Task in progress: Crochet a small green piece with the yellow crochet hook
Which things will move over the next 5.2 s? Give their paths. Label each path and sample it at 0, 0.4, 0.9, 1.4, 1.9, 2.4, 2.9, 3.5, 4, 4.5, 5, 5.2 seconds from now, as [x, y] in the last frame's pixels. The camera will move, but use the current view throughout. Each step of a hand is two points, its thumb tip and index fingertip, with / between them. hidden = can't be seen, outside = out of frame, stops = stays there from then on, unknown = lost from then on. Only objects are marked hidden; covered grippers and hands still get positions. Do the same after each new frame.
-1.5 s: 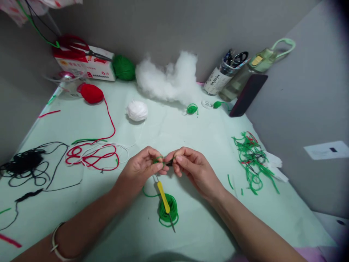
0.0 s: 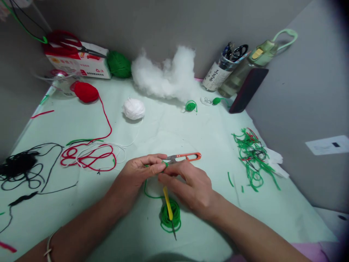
small green crochet piece: [164, 165] [163, 168] [164, 174] [164, 174] [165, 173] stops
left hand: [166, 163]/[165, 169] [165, 164]/[160, 166] [164, 168]/[166, 173] [164, 170]/[163, 174] [169, 166]/[168, 170] [167, 166]/[162, 171] [166, 167]/[163, 173] [163, 168]/[164, 171] [166, 164]/[165, 171] stops
right hand: [166, 176]/[159, 179] [171, 165]/[164, 167] [164, 164]/[165, 157] [167, 168]/[161, 163] [171, 165]/[170, 170] [169, 169]/[165, 170] [170, 168]/[168, 173] [169, 169]/[169, 176] [167, 170]/[167, 172] [172, 168]/[173, 176] [169, 168]/[167, 172] [172, 166]/[172, 172]

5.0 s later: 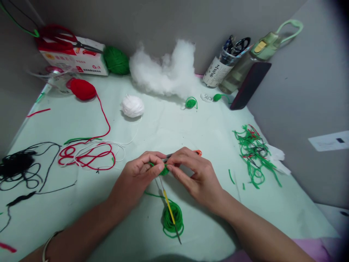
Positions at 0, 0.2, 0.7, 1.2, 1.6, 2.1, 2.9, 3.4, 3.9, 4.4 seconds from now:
small green crochet piece: [164, 170] [165, 169] [166, 167] [164, 170] [159, 169] [158, 166] [157, 164] [161, 166] [161, 167] [163, 180]
yellow crochet hook: [169, 207] [169, 207] [169, 207] [169, 207] [169, 207] [169, 207] [169, 207] [169, 207] [169, 207] [177, 225]
orange thread snips: [197, 153] [197, 153] [197, 153] [197, 153] [197, 153] [174, 161] [184, 170] [181, 164] [189, 150] [200, 163]
green yarn tail piece: hidden hidden hidden hidden [169, 161] [166, 149] [164, 147] [167, 149] [150, 147] [150, 147]
left hand: [165, 163]/[162, 171] [165, 161]/[163, 169] [166, 166]/[163, 167] [167, 164]/[159, 168] [165, 164]/[153, 165] [162, 158]/[150, 162] [163, 158]/[150, 161] [164, 160]/[153, 164] [164, 162]/[155, 165] [171, 175]/[165, 172]
right hand: [169, 166]/[167, 170] [172, 164]/[172, 170] [172, 165]/[171, 171] [170, 168]/[169, 175] [180, 163]/[180, 169] [180, 166]/[174, 159] [189, 171]/[189, 179] [171, 170]/[175, 177] [185, 154]/[182, 143] [167, 197]/[166, 199]

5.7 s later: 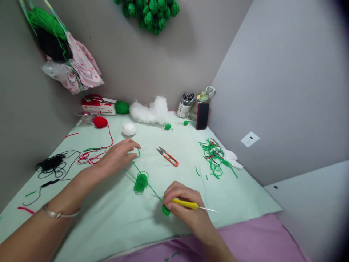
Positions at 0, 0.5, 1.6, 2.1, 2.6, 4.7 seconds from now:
small green crochet piece: [166, 210] [158, 211] [177, 190] [165, 188] [165, 189] [163, 192]
yellow crochet hook: [185, 204] [175, 205] [193, 187] [180, 186] [180, 186] [180, 193]
green yarn tail piece: [139, 153] [168, 168] hidden hidden hidden hidden
long green yarn strand: [92, 149] [92, 149] [92, 149] [91, 149] [77, 115] [186, 164]
left hand: [137, 153]/[139, 151] [165, 161]/[167, 166] [182, 151]/[185, 143] [96, 137]/[95, 132] [67, 108]/[67, 105] [63, 156]/[53, 142]
right hand: [165, 205]/[164, 208] [157, 207]/[154, 210] [175, 184]/[176, 184] [165, 183]/[166, 183] [163, 183]/[164, 184] [162, 186]/[164, 187]

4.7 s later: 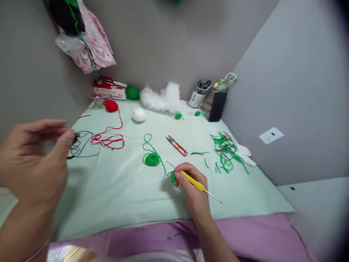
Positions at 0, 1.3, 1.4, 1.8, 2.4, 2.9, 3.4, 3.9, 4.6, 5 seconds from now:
small green crochet piece: [173, 178] [181, 168] [180, 169] [180, 170] [182, 169] [180, 169] [181, 168] [182, 169] [180, 172] [180, 172]
yellow crochet hook: [192, 180] [193, 194] [193, 195] [197, 196] [200, 191] [201, 180] [199, 186] [203, 184] [203, 181] [201, 180]
left hand: [79, 132]/[70, 117] [183, 168]/[174, 148] [182, 167]/[175, 149] [184, 170]/[177, 152] [185, 169]/[177, 153] [183, 168]/[179, 158] [181, 166]/[177, 155] [181, 169]/[180, 161] [182, 167]/[184, 158] [183, 169]/[180, 153]
right hand: [173, 172]/[175, 173] [184, 176]/[180, 171] [183, 177]/[179, 171] [185, 178]/[181, 175] [186, 176]/[185, 174] [183, 168]/[187, 168] [184, 172]/[186, 171] [185, 170]/[190, 171] [183, 174]/[188, 173] [187, 172]/[187, 168]

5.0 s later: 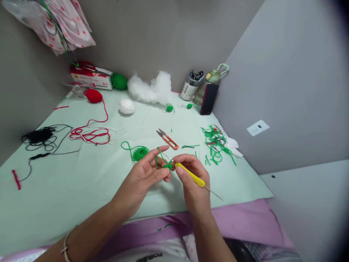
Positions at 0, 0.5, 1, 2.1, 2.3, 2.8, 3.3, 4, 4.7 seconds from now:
yellow crochet hook: [190, 175] [192, 173] [195, 167] [202, 160] [206, 167] [205, 185] [188, 195] [201, 165] [203, 161]
left hand: [172, 164]/[169, 147] [169, 163]/[166, 147] [170, 165]/[163, 145] [169, 165]/[165, 144] [168, 165]/[163, 143] [172, 163]/[169, 148] [175, 165]/[173, 151] [170, 164]/[174, 153] [171, 166]/[170, 152]
right hand: [176, 166]/[176, 162] [176, 166]/[177, 162] [182, 162]/[175, 162] [192, 160]/[181, 164] [190, 165]/[180, 166] [183, 173]/[173, 167] [176, 173]/[167, 167] [190, 161]/[180, 164] [193, 160]/[184, 164]

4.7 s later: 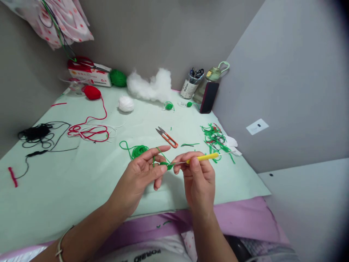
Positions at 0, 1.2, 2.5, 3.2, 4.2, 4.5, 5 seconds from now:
yellow crochet hook: [202, 158] [201, 175] [202, 168] [202, 157] [199, 179] [200, 165] [188, 189]
right hand: [193, 156]/[183, 161] [182, 163]/[176, 160] [179, 162]/[171, 159] [192, 156]/[182, 160] [182, 166]/[174, 162] [183, 159]/[174, 160] [172, 174]/[165, 166]

